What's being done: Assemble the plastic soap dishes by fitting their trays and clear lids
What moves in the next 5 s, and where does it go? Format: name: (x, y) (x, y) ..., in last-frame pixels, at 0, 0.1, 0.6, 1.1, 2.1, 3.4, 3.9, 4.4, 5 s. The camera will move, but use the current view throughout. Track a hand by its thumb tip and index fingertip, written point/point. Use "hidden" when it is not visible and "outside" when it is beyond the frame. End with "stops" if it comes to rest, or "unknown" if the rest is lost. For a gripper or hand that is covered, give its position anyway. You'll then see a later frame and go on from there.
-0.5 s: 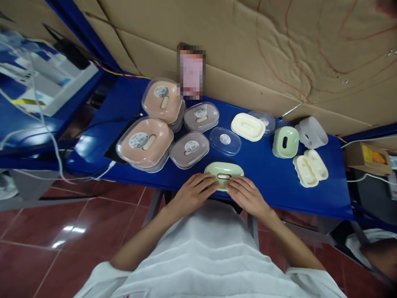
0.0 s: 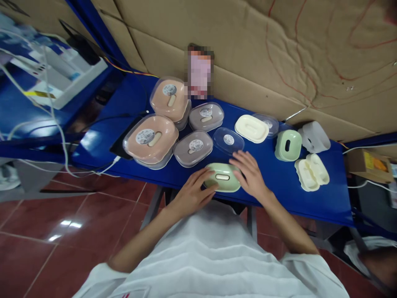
cream soap dish base: (252, 128) (252, 128) (252, 128) (252, 128) (246, 141) (237, 166) (237, 166) (234, 172) hidden
green slotted tray: (223, 177) (223, 176) (225, 173) (225, 172) (210, 111) stops
green slotted tray: (288, 145) (288, 145) (288, 145) (288, 145) (288, 145) (285, 139) (265, 151) (246, 160) (236, 164)
clear lid with sticker: (229, 141) (229, 141) (230, 167) (226, 170) (208, 108) stops
left hand: (211, 191)/(218, 187) (211, 192)/(218, 186) (218, 186)/(216, 160) (220, 187)/(217, 160) (209, 128)/(198, 104) (221, 176)/(230, 176) (223, 176)/(231, 174) (223, 175)/(235, 167) (223, 177)/(231, 171)
right hand: (232, 174)/(227, 163) (233, 161)/(232, 147) (238, 181)/(237, 165) (234, 186)/(230, 175) (251, 153)/(246, 147) (289, 154)/(286, 144) (266, 167)/(262, 154) (248, 178)/(242, 169) (239, 180)/(234, 173)

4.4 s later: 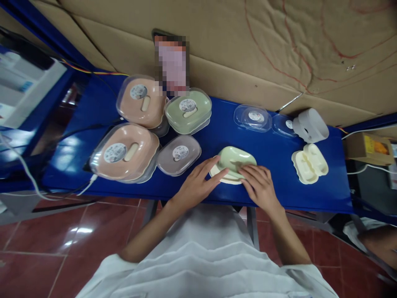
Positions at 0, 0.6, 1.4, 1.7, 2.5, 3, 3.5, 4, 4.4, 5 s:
green slotted tray: (238, 161) (228, 167) (222, 171) (223, 170) (218, 173) (181, 157) (175, 155) stops
clear lid with sticker: (252, 118) (252, 118) (237, 148) (226, 171) (219, 174) (181, 155) (176, 153) stops
clear lid with sticker: hidden hidden (257, 124) (257, 124) (257, 124) (257, 124) (257, 124) (222, 151) (225, 146) (225, 146)
white slotted tray: (313, 124) (313, 124) (313, 124) (313, 124) (313, 124) (313, 124) (313, 124) (314, 124) (296, 132) (257, 163)
white slotted tray: (299, 127) (299, 127) (299, 127) (299, 127) (299, 127) (299, 127) (299, 127) (299, 127) (298, 131) (295, 138)
left hand: (216, 180)/(227, 171) (216, 182)/(223, 175) (215, 187)/(213, 167) (217, 187)/(213, 162) (211, 191)/(202, 172) (186, 184)/(163, 177) (214, 195)/(223, 190) (222, 178)/(229, 162) (224, 183)/(232, 171) (230, 186)/(242, 174)
right hand: (242, 180)/(236, 171) (233, 183)/(226, 177) (243, 161)/(245, 143) (232, 183)/(229, 174) (232, 182)/(233, 173) (200, 167)/(192, 147) (250, 137)/(256, 120) (292, 138)/(307, 124) (289, 148)/(286, 139) (298, 149)/(299, 139)

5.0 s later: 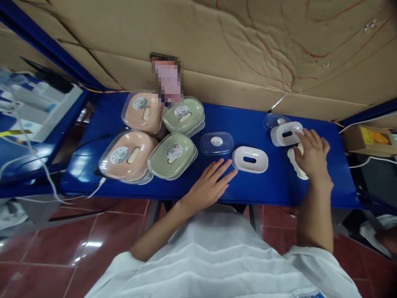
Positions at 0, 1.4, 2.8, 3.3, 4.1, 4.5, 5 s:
clear lid with sticker: (216, 143) (216, 143) (216, 143) (215, 165) (227, 117) stops
white slotted tray: (250, 160) (250, 160) (217, 170) (216, 167) (227, 120) stops
white slotted tray: (287, 134) (259, 149) (259, 149) (259, 149) (259, 149) (233, 166) (225, 167)
cream soap dish base: (297, 164) (297, 164) (297, 164) (297, 164) (297, 164) (297, 164) (258, 167)
left hand: (226, 183)/(236, 171) (214, 199)/(218, 194) (208, 186)/(216, 180) (212, 182)/(204, 160) (216, 184)/(215, 162) (227, 182)/(235, 171) (217, 184)/(222, 176)
right hand: (292, 145)/(292, 135) (229, 200)/(226, 186) (230, 160)/(221, 151) (230, 178)/(221, 163) (245, 139)/(240, 123) (270, 156)/(268, 142) (253, 181)/(259, 162)

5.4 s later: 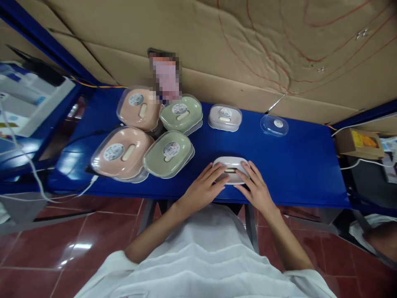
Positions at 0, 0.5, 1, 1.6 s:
clear lid with sticker: (274, 125) (274, 125) (250, 148) (220, 166)
white slotted tray: (231, 170) (222, 169) stops
left hand: (223, 186)/(229, 178) (213, 185)/(221, 176) (212, 181)/(217, 167) (212, 183)/(210, 161)
right hand: (237, 185)/(237, 170) (241, 170)/(235, 157) (249, 161)/(253, 146) (221, 183)/(216, 167)

